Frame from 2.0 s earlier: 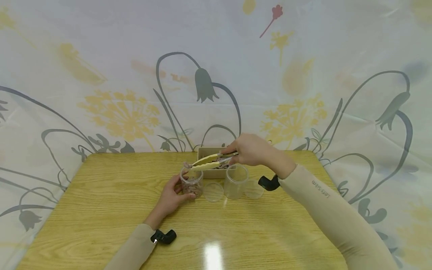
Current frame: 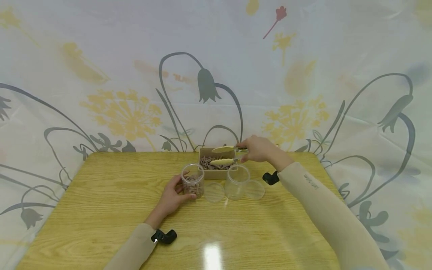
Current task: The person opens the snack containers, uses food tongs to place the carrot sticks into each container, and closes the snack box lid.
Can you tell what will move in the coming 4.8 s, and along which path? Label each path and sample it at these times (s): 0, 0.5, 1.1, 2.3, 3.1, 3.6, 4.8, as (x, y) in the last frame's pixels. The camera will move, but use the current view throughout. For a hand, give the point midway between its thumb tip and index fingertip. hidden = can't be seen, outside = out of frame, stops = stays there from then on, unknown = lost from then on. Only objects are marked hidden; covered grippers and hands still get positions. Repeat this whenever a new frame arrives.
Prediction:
yellow-tipped food tongs: (229, 155) (224, 156) (221, 160) (227, 152) (228, 144) (220, 144) (217, 162)
bunch of brownish snack sticks: hidden hidden (205, 162) (207, 156) (203, 147) (191, 147) (191, 170)
right hand: (239, 154) (232, 155) (229, 158) (238, 152) (238, 144) (231, 144) (228, 162)

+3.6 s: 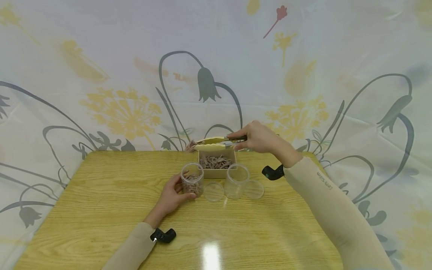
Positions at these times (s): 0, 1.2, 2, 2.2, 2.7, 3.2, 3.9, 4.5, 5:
yellow-tipped food tongs: (219, 143) (217, 162) (213, 160) (212, 161) (220, 154) (231, 154) (230, 156) (232, 152) (229, 145)
bunch of brownish snack sticks: (191, 146) (191, 169) (191, 174) (191, 177) hidden hidden hidden hidden hidden
right hand: (231, 144) (227, 161) (225, 158) (225, 158) (230, 153) (241, 153) (240, 156) (242, 152) (239, 147)

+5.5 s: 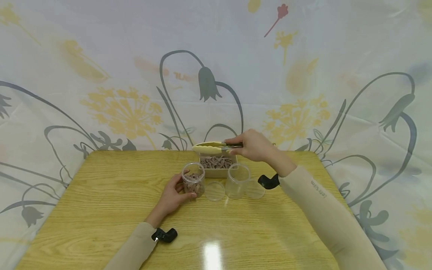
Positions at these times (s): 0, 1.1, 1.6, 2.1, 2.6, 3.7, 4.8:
yellow-tipped food tongs: (217, 148) (209, 163) (227, 155) (241, 154) (243, 156) (241, 160) (228, 157)
left hand: (195, 182) (194, 182) (191, 181) (181, 187) (206, 202) (241, 177) (245, 182)
right hand: (228, 148) (221, 163) (237, 156) (251, 156) (253, 159) (251, 164) (238, 157)

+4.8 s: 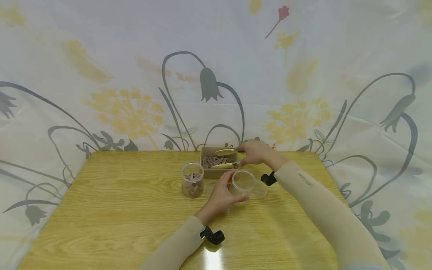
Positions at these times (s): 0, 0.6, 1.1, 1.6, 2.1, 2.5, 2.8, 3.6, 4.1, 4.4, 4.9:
yellow-tipped food tongs: (229, 157) (226, 160) (227, 159) (232, 155) (235, 151) (237, 148) (241, 146) (268, 161) (271, 172) stops
bunch of brownish snack sticks: hidden hidden (211, 161) (213, 156) (213, 151) (214, 146) (216, 143) (236, 156) (240, 171) (239, 172) (239, 174)
right hand: (239, 157) (237, 159) (238, 158) (243, 155) (245, 152) (248, 150) (252, 148) (279, 164) (281, 175) stops

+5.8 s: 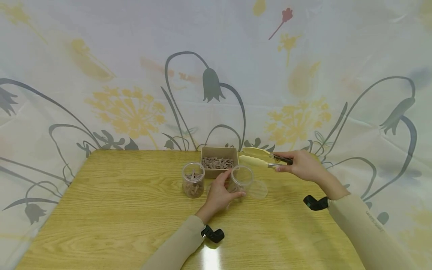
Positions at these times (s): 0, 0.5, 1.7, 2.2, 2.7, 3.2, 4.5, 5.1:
yellow-tipped food tongs: (264, 158) (249, 155) (230, 159) (231, 158) (233, 156) (235, 155) (252, 149) (270, 163)
bunch of brownish snack sticks: hidden hidden hidden (218, 161) (219, 158) (220, 156) (233, 146) (244, 161)
right hand: (275, 161) (261, 155) (241, 157) (241, 156) (244, 154) (245, 154) (263, 151) (279, 164)

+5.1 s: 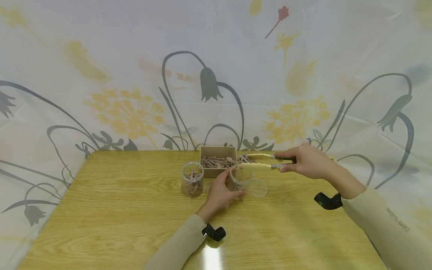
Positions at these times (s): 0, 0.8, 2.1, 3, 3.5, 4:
yellow-tipped food tongs: (268, 161) (266, 168) (260, 154) (235, 157) (225, 157) (221, 158)
right hand: (277, 163) (276, 168) (270, 155) (245, 156) (235, 155) (230, 155)

